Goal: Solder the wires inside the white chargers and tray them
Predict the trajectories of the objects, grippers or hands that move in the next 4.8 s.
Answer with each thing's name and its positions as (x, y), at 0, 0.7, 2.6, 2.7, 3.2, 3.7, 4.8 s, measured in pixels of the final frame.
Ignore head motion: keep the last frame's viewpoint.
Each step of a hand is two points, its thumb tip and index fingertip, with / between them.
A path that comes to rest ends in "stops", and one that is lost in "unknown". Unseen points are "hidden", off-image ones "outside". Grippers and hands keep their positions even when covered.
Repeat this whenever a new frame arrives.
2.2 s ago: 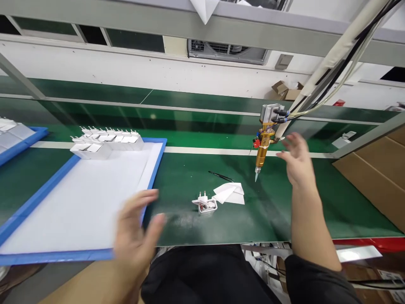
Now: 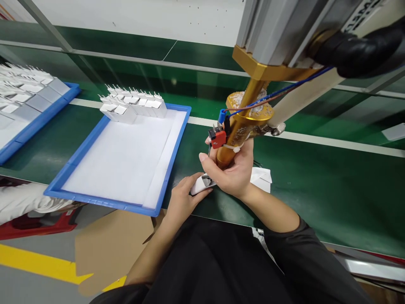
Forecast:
gold dispensing gun: (241, 127) (241, 125) (238, 138) (238, 134) (251, 111) (265, 102) (262, 102)
white plug charger: (202, 184) (203, 184) (214, 183) (212, 181) (197, 188) (200, 180) (200, 178)
left hand: (208, 189)/(204, 176) (209, 190)/(204, 176) (224, 189)/(219, 174) (218, 188)/(215, 176) (203, 190)/(201, 181) (204, 188)/(194, 171) (202, 187)/(206, 176)
right hand: (201, 159)/(222, 143) (206, 157)/(220, 140) (201, 169)/(214, 136) (213, 167)/(222, 141) (220, 133)/(236, 121) (238, 114)/(250, 114) (238, 119)/(246, 114)

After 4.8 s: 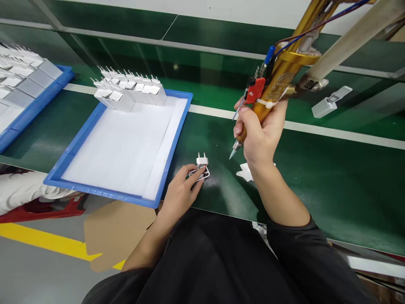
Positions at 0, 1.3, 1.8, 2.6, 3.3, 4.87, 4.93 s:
gold dispensing gun: (278, 82) (276, 83) (279, 85) (280, 79) (276, 82) (298, 65) (298, 65)
white plug charger: (200, 171) (199, 171) (202, 183) (199, 170) (200, 173) (139, 139) (139, 139)
left hand: (202, 181)/(206, 169) (208, 178)/(204, 159) (210, 183)/(208, 179) (202, 173)/(205, 156) (208, 173)/(201, 157) (244, 146)/(242, 136) (239, 129)/(236, 124)
right hand: (245, 104)/(255, 99) (243, 102)/(253, 96) (250, 101)/(254, 94) (248, 103)/(255, 95) (244, 101)/(254, 97) (271, 88)/(268, 89) (271, 88)/(268, 90)

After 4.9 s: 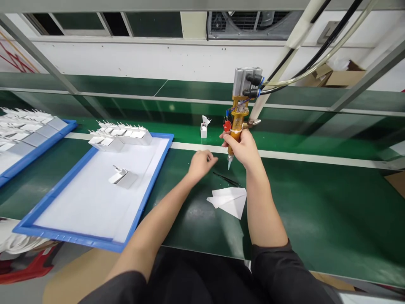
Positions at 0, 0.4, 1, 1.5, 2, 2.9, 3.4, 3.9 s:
gold dispensing gun: (239, 119) (232, 121) (226, 123) (202, 149) (196, 166) (195, 164) (194, 164) hidden
white plug charger: (204, 129) (199, 129) (171, 208) (169, 208) (158, 222) (159, 219) stops
left hand: (216, 161)/(214, 157) (198, 135)/(195, 126) (178, 217)/(174, 201) (189, 208)/(183, 202) (190, 217)/(187, 203) (190, 218)/(188, 204) (190, 220)/(188, 205) (189, 219)/(186, 207)
right hand: (224, 134)/(225, 134) (220, 133)/(221, 134) (211, 140)/(217, 137) (178, 171)/(191, 161) (160, 195)/(181, 188) (169, 192)/(172, 181) (168, 193)/(170, 181) unknown

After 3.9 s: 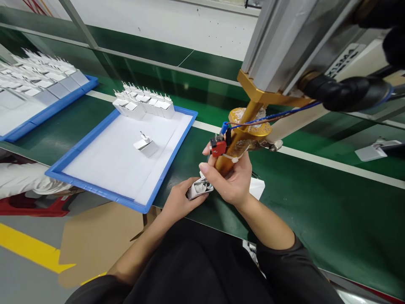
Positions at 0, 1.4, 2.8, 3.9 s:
gold dispensing gun: hidden (242, 152) (254, 128) (255, 125)
white plug charger: (199, 188) hidden (190, 192) (191, 183)

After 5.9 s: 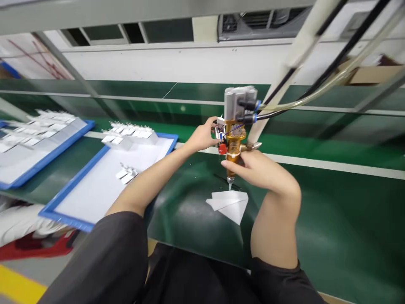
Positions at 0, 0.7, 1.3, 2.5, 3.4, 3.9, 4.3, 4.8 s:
gold dispensing gun: (234, 142) (198, 143) (179, 163) (183, 166) (177, 174) (178, 177) (172, 177) (183, 160)
white plug charger: hidden (144, 219) (163, 217) (153, 223) (165, 221) (174, 220) (174, 220) (157, 214)
right hand: (222, 162)/(236, 172) (181, 164)/(186, 161) (149, 197)/(170, 183) (160, 194)/(168, 185) (144, 202)/(164, 193) (152, 203)/(161, 192) (143, 207)/(161, 193) (166, 187)/(175, 171)

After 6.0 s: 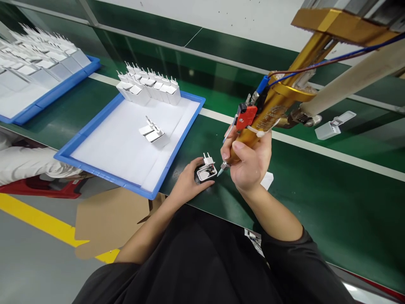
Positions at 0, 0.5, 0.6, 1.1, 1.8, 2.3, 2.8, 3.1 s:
gold dispensing gun: (273, 110) (278, 102) (278, 102) (277, 102) (276, 103) (274, 105) (277, 100) (276, 101)
white plug charger: (206, 171) (206, 184) (206, 184) (200, 173) (201, 173) (202, 167) (200, 170) (201, 171)
left hand: (213, 181)/(206, 162) (211, 187)/(208, 180) (211, 187)/(207, 179) (195, 184)/(197, 173) (197, 186)/(201, 178) (207, 168)/(206, 156) (204, 174)/(205, 163) (207, 175)/(203, 164)
right hand: (235, 145)/(245, 131) (241, 133)/(251, 125) (241, 132)/(253, 125) (241, 129)/(253, 123) (240, 130)/(252, 123) (240, 131)/(251, 123) (240, 129)/(251, 120) (240, 129)/(250, 120)

